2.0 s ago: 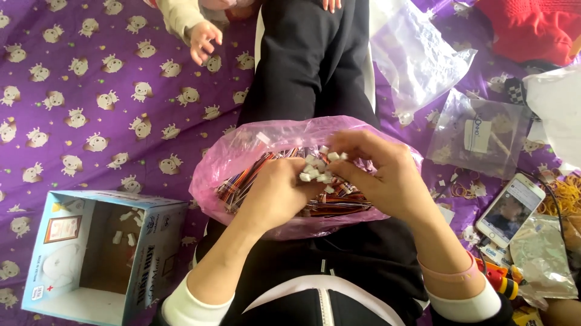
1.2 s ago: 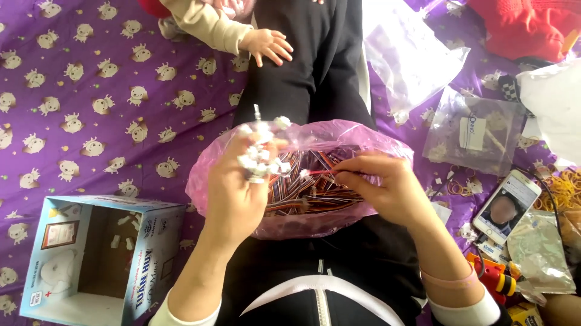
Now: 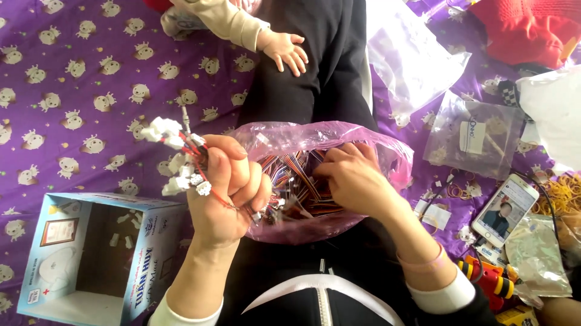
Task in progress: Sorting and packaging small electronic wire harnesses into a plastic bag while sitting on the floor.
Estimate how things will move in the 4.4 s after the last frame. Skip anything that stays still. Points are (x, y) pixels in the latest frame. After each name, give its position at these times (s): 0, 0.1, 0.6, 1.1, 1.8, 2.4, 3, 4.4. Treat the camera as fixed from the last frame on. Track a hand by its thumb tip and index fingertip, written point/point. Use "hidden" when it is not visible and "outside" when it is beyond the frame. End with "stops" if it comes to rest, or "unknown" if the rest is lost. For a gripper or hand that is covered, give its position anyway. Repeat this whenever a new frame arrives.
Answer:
bundle of red wires with white connectors: (192, 161) (197, 159) (283, 169) (259, 165) (299, 193) (299, 188) (293, 177) (275, 167)
left hand: (212, 155)/(235, 155) (219, 155)/(241, 157) (302, 180)/(312, 173) (286, 171)/(302, 168) (271, 192)/(283, 169) (276, 197)/(292, 178) (311, 188)/(328, 183) (295, 174)/(308, 183)
right hand: (334, 180)/(319, 174) (323, 176)/(315, 173) (341, 170)/(336, 167) (335, 185)/(331, 172) (366, 225)/(359, 219) (353, 186)/(348, 174) (392, 193)/(395, 186) (331, 202)/(323, 186)

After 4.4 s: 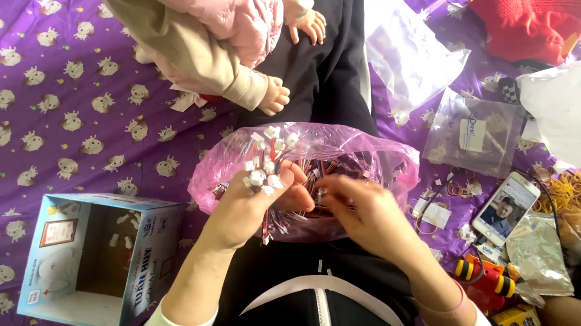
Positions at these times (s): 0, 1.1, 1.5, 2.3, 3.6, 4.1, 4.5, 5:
bundle of red wires with white connectors: (269, 168) (278, 191) (243, 188) (316, 264) (319, 272) stops
pink plastic bag of wire harnesses: (304, 181) (298, 190) (296, 189) (298, 183) (286, 187) (288, 185) (284, 177) (286, 179)
left hand: (289, 175)/(303, 184) (274, 209)/(290, 198) (268, 192)/(267, 186) (300, 270)/(292, 262) (308, 277)/(289, 272) (305, 278)/(289, 273) (306, 280)/(288, 275) (300, 280)/(292, 277)
right hand: (327, 202)/(318, 186) (329, 251)/(317, 243) (300, 227)/(304, 217) (350, 220)/(349, 218) (334, 166)/(320, 152) (332, 182)/(304, 149) (306, 160)/(300, 139) (327, 161)/(308, 141)

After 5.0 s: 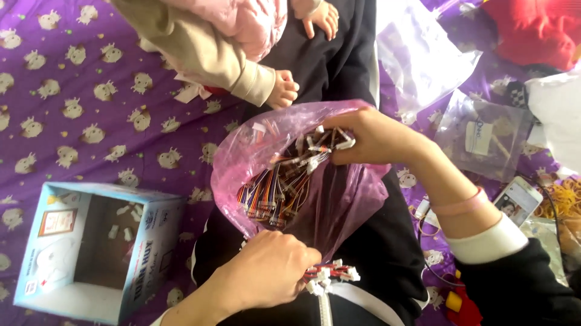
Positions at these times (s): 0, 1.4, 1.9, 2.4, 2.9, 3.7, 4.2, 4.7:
bundle of red wires with white connectors: (327, 274) (335, 282) (275, 233) (208, 174) (261, 168) (232, 168) (263, 151) (247, 151)
left hand: (303, 279)/(295, 275) (309, 280)/(302, 277) (260, 244)/(285, 223) (222, 191)/(212, 162) (239, 184)/(247, 149) (242, 174)/(239, 162) (284, 169)/(296, 143) (271, 160)/(290, 146)
right hand: (337, 160)/(318, 139) (316, 195)/(316, 176) (333, 185)/(339, 165) (373, 147)/(376, 135) (350, 147)/(346, 136) (342, 119)/(344, 119) (356, 156)/(348, 152) (353, 157)/(342, 155)

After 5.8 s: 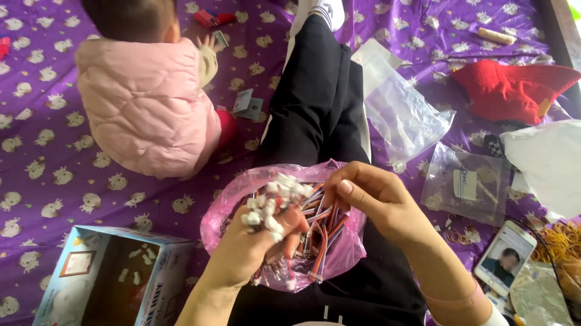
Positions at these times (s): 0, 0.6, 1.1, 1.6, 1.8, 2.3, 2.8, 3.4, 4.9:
bundle of red wires with white connectors: (274, 208) (212, 214) (186, 188) (229, 140) (236, 143) (133, 175) (294, 188) (287, 186) (240, 282)
pink plastic bag of wire harnesses: (289, 225) (287, 218) (284, 228) (322, 188) (330, 175) (324, 181) (326, 192) (327, 190) (316, 203)
left hand: (293, 217)/(301, 228) (227, 225)/(219, 223) (209, 189)/(211, 192) (249, 137)/(246, 150) (250, 141)/(254, 146) (156, 164)/(158, 171) (280, 186)/(293, 169) (267, 192)/(292, 164) (232, 287)/(234, 284)
right hand: (341, 185)/(330, 187) (328, 219)/(346, 177) (339, 211)/(325, 210) (380, 166)/(374, 159) (382, 158)/(394, 136) (319, 226)/(305, 196) (344, 195)/(336, 183) (344, 193)/(337, 173) (436, 225)/(437, 213)

